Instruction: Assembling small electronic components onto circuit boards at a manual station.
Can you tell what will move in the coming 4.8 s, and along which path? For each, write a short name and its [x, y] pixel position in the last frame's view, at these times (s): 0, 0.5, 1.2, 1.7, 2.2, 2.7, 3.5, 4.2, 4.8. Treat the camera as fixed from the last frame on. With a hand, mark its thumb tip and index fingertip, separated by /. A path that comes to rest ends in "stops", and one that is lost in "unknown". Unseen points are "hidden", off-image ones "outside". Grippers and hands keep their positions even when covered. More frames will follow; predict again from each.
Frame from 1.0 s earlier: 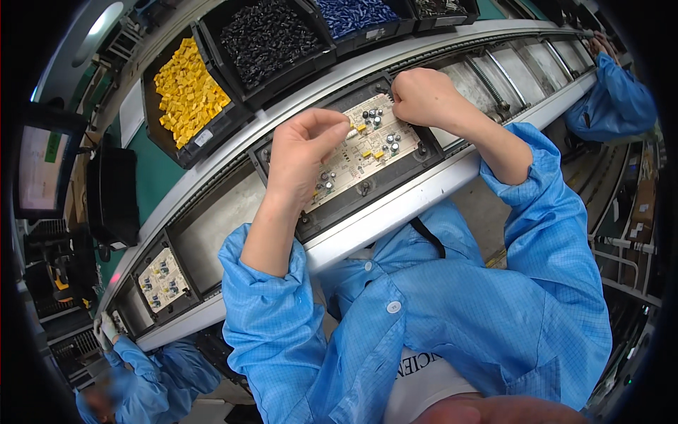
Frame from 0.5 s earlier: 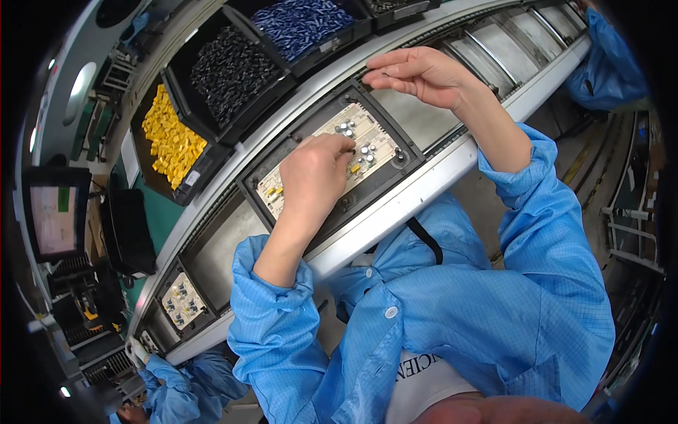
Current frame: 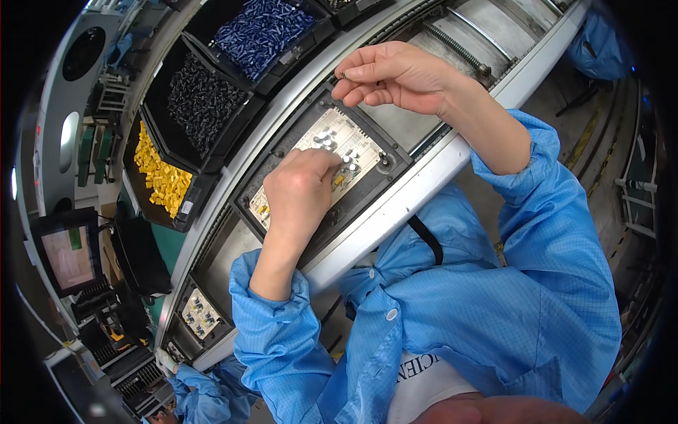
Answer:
small dark transistor: hidden hidden hidden hidden [337, 94] [334, 101] [326, 96] [324, 119] hidden
black cylindrical capacitor: hidden hidden hidden hidden [280, 175] [287, 171] [294, 169] stops
left hand: [333, 165]/[336, 163] [335, 161]/[342, 151] [263, 190]/[268, 170] [257, 181]/[261, 172] [279, 182]/[277, 172] [285, 179]/[284, 173] [290, 176]/[288, 172] [203, 143]/[206, 138] [210, 147]/[211, 132]
right hand: [351, 70]/[336, 74] [345, 83]/[338, 86] [397, 121]/[404, 118] [398, 116]/[407, 110] [341, 92]/[327, 94] [335, 94]/[316, 95] [327, 90]/[322, 96] [327, 120]/[324, 119] [334, 146]/[339, 142]

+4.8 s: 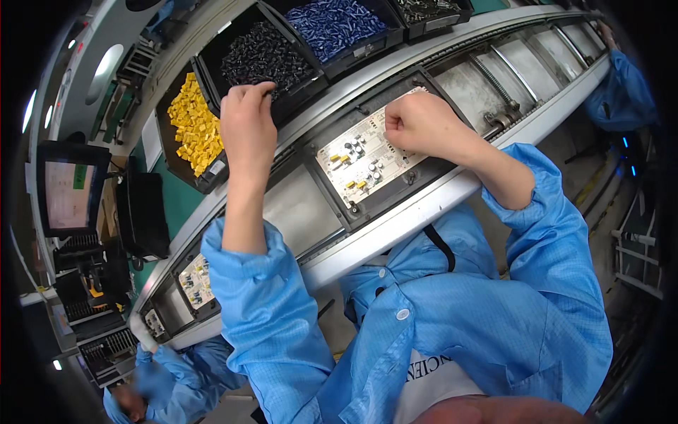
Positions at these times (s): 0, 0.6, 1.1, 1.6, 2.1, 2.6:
small dark transistor: hidden hidden hidden [391, 79] [392, 88] [392, 93]
black cylindrical capacitor: hidden [313, 143] [363, 164] [362, 165] [369, 159] hidden
left hand: [266, 103]/[272, 88] [310, 151]/[309, 140] [354, 171]/[359, 164] [358, 170]/[365, 152] [365, 166]/[372, 153] [371, 163]/[380, 147]
right hand: [391, 132]/[395, 130] [399, 121]/[401, 121] [388, 87]/[377, 81] [400, 75]/[383, 71] [399, 80]/[383, 80] [398, 85]/[382, 85]

